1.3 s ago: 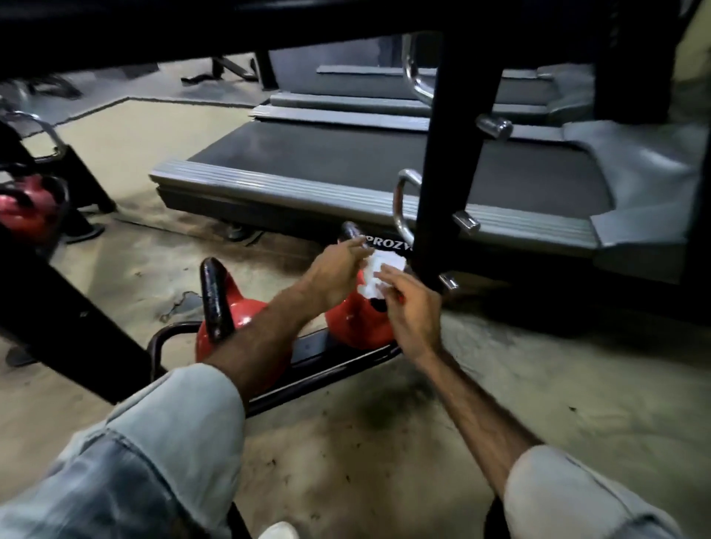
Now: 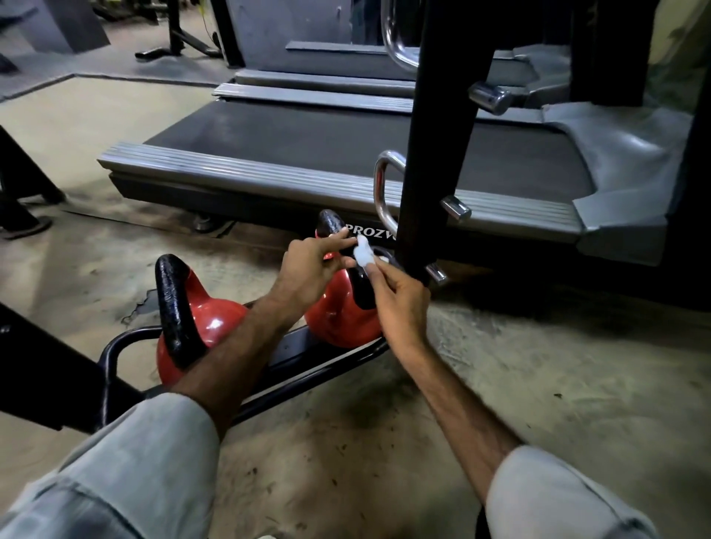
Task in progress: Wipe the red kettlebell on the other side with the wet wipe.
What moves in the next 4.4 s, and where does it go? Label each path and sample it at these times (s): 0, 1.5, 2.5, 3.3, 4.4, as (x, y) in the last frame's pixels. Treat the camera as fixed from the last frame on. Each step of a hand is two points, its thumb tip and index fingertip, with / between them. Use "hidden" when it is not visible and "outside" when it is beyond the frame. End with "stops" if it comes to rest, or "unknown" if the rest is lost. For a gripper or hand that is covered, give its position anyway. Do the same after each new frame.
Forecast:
white wet wipe: (363, 253) (337, 267) (343, 276) (376, 285) (330, 212)
left hand: (350, 262)/(351, 237) (352, 288)/(363, 286) (347, 281)/(356, 278) (361, 272)/(350, 247) (362, 268)/(348, 245)
right hand: (368, 264)/(370, 251) (356, 302)/(369, 259) (356, 303)/(368, 259) (375, 280)/(371, 267) (333, 215)/(327, 211)

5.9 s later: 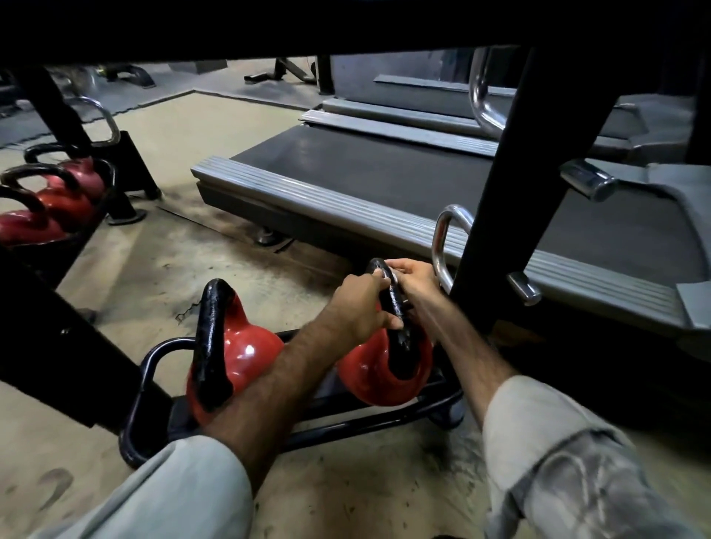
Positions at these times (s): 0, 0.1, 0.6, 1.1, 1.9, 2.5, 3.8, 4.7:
white wet wipe: (391, 275) (387, 263) (367, 286) (367, 290) (368, 271) (373, 301) (381, 332) (406, 213)
left hand: (398, 324)/(388, 277) (400, 325)/(390, 284) (418, 335)/(395, 292) (421, 338)/(396, 298) (371, 268)/(365, 263) (384, 302)/(384, 292) (384, 319)/(382, 318) (337, 207)/(353, 234)
right hand: (379, 273)/(378, 270) (384, 265)/(380, 262) (370, 269)/(363, 279) (370, 277)/(365, 291) (374, 263)/(364, 258) (379, 291)/(384, 265) (385, 291)/(387, 277) (405, 215)/(411, 220)

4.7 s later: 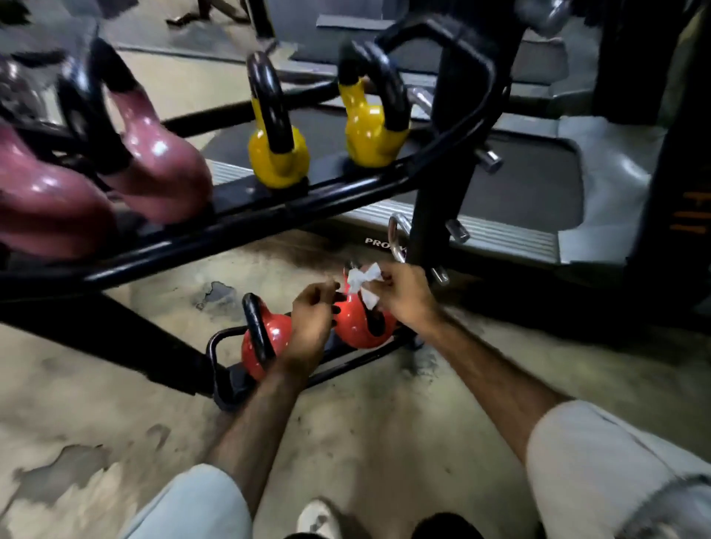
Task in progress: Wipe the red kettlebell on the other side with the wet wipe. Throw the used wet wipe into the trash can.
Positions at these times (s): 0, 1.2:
white wet wipe: (364, 283) outside
left hand: (332, 282)/(341, 289) outside
right hand: (364, 284)/(367, 287) outside

